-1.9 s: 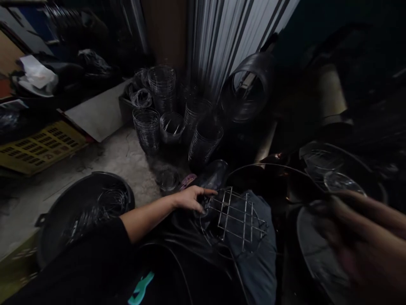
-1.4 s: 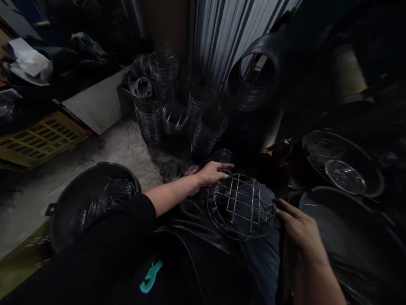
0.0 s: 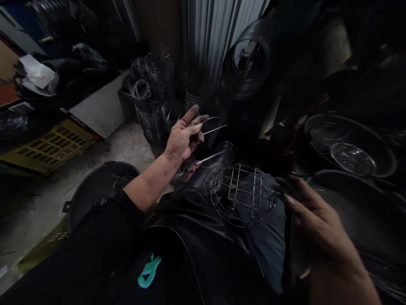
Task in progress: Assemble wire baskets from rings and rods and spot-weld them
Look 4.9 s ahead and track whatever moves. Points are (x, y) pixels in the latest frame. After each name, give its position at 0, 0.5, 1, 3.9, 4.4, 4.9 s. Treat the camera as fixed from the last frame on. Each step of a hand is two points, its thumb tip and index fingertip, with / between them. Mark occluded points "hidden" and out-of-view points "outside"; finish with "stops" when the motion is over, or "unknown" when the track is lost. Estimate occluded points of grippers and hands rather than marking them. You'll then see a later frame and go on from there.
round wire basket: (243, 195) (245, 192) (245, 192) (243, 177) stops
bundle of large wire rings: (247, 59) (247, 59) (247, 59) (245, 89) (310, 125) outside
single wire ring: (240, 152) (251, 191) (248, 190) hidden hidden hidden
left hand: (201, 127)/(199, 108) (225, 162)/(225, 147) (229, 170)/(234, 150) (273, 38)/(271, 47) (381, 49)/outside (216, 149)/(216, 139)
right hand: (285, 194)/(290, 175) (277, 184)/(279, 176) (274, 183)/(271, 180) unknown

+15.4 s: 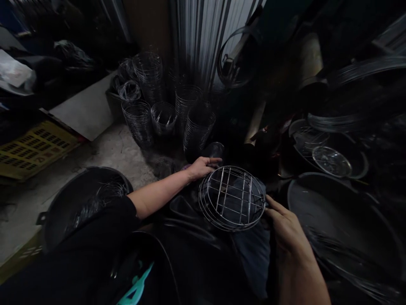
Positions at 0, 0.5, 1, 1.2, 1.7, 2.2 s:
left hand: (216, 174)/(222, 160) (217, 178)/(223, 162) (198, 193)/(221, 165) (198, 196)/(220, 165) (222, 186)/(227, 174) unknown
right hand: (261, 207)/(261, 195) (258, 227)/(253, 204) (250, 225)/(251, 205) (249, 224)/(252, 205) (249, 228)/(255, 199) (319, 290)/(321, 288)

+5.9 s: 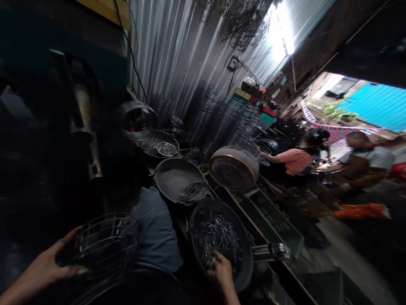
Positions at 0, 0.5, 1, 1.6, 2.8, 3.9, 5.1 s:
round wire basket: (105, 244) (102, 248) (99, 230) (97, 220) (91, 188) (90, 177) hidden
left hand: (86, 252)/(80, 225) (86, 253)/(80, 229) (80, 233)/(69, 208) (87, 240)/(76, 201) (87, 207)/(70, 178) (87, 188)/(66, 164) unknown
right hand: (209, 254)/(210, 249) (201, 247)/(202, 245) (171, 207)/(167, 204) (125, 223)/(121, 212) (99, 192)/(94, 194) (109, 186)/(113, 178) (150, 239)/(150, 238)

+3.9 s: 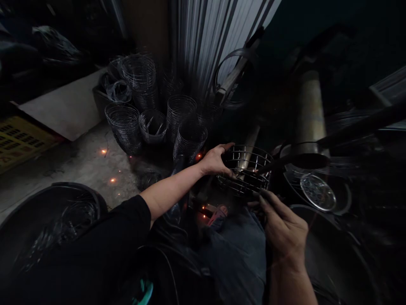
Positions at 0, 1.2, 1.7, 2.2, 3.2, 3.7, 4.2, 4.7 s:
round wire basket: (246, 172) hidden (231, 213) (232, 205) (248, 182) (246, 174) (236, 191) (240, 203)
right hand: (261, 202)/(265, 192) outside/(251, 299) (249, 279)/(240, 263) (237, 224)/(230, 216) (253, 189)/(248, 185) (267, 195)/(270, 186) (229, 234)/(222, 220) (240, 219)/(233, 209)

